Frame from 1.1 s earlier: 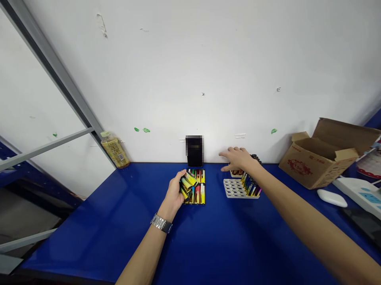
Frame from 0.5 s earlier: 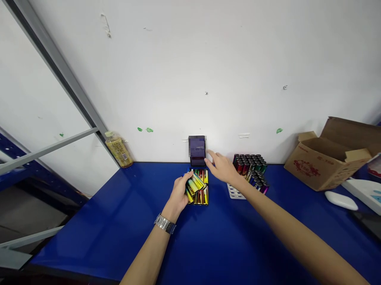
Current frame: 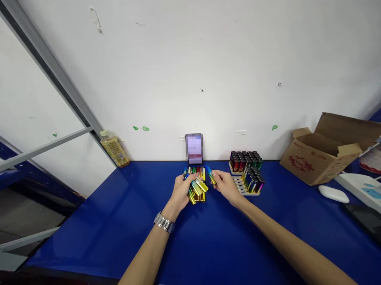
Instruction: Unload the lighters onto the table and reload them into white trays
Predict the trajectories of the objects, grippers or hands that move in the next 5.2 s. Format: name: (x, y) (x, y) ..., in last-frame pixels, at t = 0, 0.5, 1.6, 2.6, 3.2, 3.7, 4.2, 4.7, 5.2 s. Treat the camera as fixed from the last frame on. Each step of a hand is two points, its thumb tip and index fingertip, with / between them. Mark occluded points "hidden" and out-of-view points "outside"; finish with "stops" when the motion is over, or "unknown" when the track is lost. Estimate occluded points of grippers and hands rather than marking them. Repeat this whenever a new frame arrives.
blue and yellow lighter: (211, 177) (220, 177) hidden (209, 173) stops
silver and yellow lighter: (202, 184) (201, 184) (207, 184) (212, 173) stops
blue and yellow lighter: hidden hidden hidden hidden (205, 178) (216, 172) (217, 172) (216, 172) (218, 176)
right hand: (211, 172)/(208, 179) (222, 173)/(219, 177) (202, 175)/(209, 185) (213, 170)/(214, 175) (203, 176)/(210, 185) (216, 173)/(219, 176) (220, 171)/(220, 172) (219, 172)/(217, 169) (220, 176)/(222, 178)

